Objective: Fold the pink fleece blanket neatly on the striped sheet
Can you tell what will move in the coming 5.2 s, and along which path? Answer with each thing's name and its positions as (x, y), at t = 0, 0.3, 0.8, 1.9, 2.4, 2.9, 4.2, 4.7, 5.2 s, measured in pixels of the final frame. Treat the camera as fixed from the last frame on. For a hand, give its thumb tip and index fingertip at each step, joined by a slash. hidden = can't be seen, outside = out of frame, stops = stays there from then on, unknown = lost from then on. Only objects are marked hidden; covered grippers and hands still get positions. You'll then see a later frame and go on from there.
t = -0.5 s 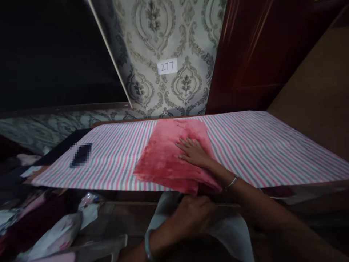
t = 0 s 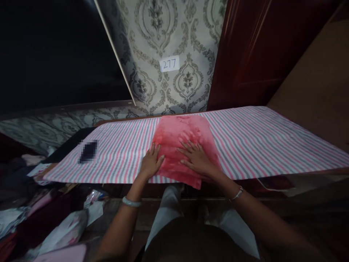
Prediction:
pink fleece blanket: (184, 148) (186, 148) (185, 150) (183, 149) (183, 148) (183, 146) (178, 148) stops
left hand: (164, 155)/(159, 145) (163, 155)/(159, 146) (163, 157)/(159, 147) (151, 166)/(153, 158) (151, 167)/(153, 147) (153, 152)/(155, 144) (103, 25)/(111, 42) (147, 117)/(149, 122) (155, 132)/(155, 134)
right hand: (180, 160)/(177, 149) (182, 174)/(176, 160) (193, 180)/(182, 166) (202, 178)/(186, 168) (202, 179)/(189, 164) (202, 178)/(191, 161) (303, 49)/(292, 41) (206, 118)/(207, 118) (205, 138)/(202, 140)

